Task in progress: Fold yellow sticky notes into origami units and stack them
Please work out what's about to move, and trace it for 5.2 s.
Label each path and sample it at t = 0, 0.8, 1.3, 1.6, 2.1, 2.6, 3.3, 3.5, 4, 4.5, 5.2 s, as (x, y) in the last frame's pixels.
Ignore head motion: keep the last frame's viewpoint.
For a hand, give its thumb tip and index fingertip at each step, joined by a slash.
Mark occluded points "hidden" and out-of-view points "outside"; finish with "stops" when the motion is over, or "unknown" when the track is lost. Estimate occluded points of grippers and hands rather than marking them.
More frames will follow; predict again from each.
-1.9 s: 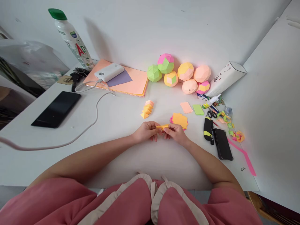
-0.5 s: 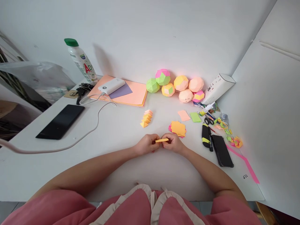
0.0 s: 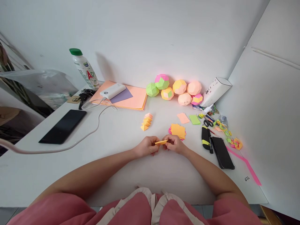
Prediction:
yellow sticky note: (161, 142) (160, 142) (161, 142) (162, 141) (163, 140) (162, 139) (163, 140) (162, 139) (161, 137) (161, 135) (160, 139)
left hand: (157, 149)/(158, 147) (157, 148)/(159, 147) (157, 148)/(158, 147) (157, 147)/(158, 146) (158, 145)/(156, 145) (160, 140)/(157, 142) (161, 139)/(159, 141) (161, 140)/(159, 143) (159, 137)/(158, 140) (159, 136)/(156, 140) (159, 141)/(158, 142)
right hand: (165, 146)/(166, 145) (162, 144)/(162, 146) (163, 144)/(164, 146) (164, 143)/(165, 146) (166, 141)/(167, 144) (165, 140)/(164, 142) (162, 142)/(164, 143) (163, 141)/(163, 142) (164, 141)/(166, 146) (163, 142)/(162, 149) (164, 148)/(164, 134)

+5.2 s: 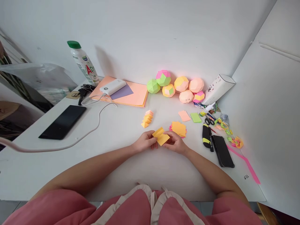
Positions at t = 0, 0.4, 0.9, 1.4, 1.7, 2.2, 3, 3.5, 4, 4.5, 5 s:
right hand: (164, 146)/(165, 132) (163, 144)/(161, 139) (164, 145)/(161, 140) (164, 141)/(163, 141) (165, 139)/(165, 138) (165, 139)/(165, 138) (165, 138)/(165, 138) (165, 137)/(165, 131) (164, 136)/(165, 139) stops

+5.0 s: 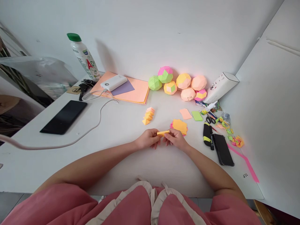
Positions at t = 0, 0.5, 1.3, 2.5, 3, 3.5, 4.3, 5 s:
yellow sticky note: (163, 133) (163, 134) (163, 134) (162, 134) (165, 133) (164, 133) (164, 134) (162, 140)
left hand: (163, 136)/(160, 140) (163, 138)/(160, 140) (162, 137)/(159, 139) (161, 139)/(160, 139) (160, 138)/(157, 138) (162, 134)/(155, 132) (161, 133)/(162, 133) (163, 137)/(160, 138)
right hand: (165, 134)/(165, 137) (163, 138)/(163, 138) (166, 140)/(165, 138) (164, 137)/(167, 140) (167, 135)/(169, 138) (166, 136)/(168, 138) (167, 135)/(165, 135) (164, 138)/(168, 143)

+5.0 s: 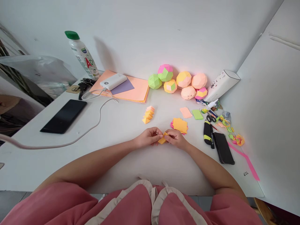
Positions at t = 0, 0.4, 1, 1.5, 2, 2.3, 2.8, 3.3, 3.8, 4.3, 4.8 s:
left hand: (163, 136)/(160, 137) (163, 135)/(160, 133) (161, 138)/(166, 131) (162, 137)/(164, 133) (162, 137)/(167, 134) (162, 136)/(166, 136) (162, 137)/(165, 138) (162, 137)/(162, 141) (162, 137)/(161, 141) (162, 137)/(164, 137) (162, 136)/(163, 135)
right hand: (165, 137)/(168, 142) (164, 137)/(167, 141) (165, 137)/(170, 142) (166, 136)/(166, 139) (166, 136)/(164, 137) (166, 136)/(166, 137) (165, 136)/(165, 135) (165, 136)/(165, 136) (165, 136)/(166, 136) (166, 136)/(166, 136) (167, 135)/(164, 131)

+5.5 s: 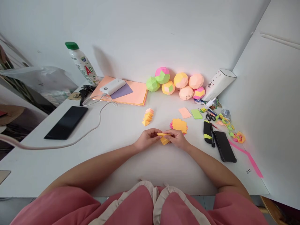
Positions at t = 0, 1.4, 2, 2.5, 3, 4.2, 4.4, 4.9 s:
left hand: (162, 137)/(162, 134) (161, 134)/(159, 136) (159, 133)/(158, 134) (161, 136)/(159, 138) (161, 137)/(160, 139) (161, 137)/(159, 138) (160, 137)/(159, 138) (158, 131)/(156, 134)
right hand: (165, 136)/(162, 134) (165, 136)/(163, 135) (165, 136)/(163, 135) (164, 137)/(163, 137) (164, 137)/(163, 138) (164, 137)/(162, 139) (164, 137)/(164, 140) (168, 133)/(169, 136)

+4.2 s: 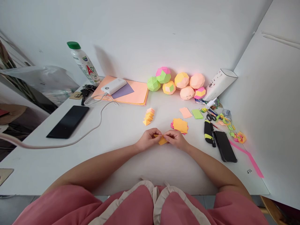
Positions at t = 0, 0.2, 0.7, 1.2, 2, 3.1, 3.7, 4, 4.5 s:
yellow sticky note: (163, 140) (163, 141) (165, 137) (164, 135) (167, 130) (163, 133) (163, 136) stops
left hand: (162, 136)/(160, 138) (161, 136)/(160, 137) (159, 131)/(157, 134) (160, 131)/(159, 129) (158, 131)/(157, 126) (161, 136)/(158, 130) (161, 137)/(166, 132) stops
right hand: (165, 137)/(163, 139) (165, 137)/(165, 139) (169, 133)/(169, 136) (169, 132)/(166, 133) (172, 129)/(171, 129) (167, 134)/(165, 130) (165, 139)/(165, 136) (165, 138)/(166, 137) (167, 137)/(168, 137)

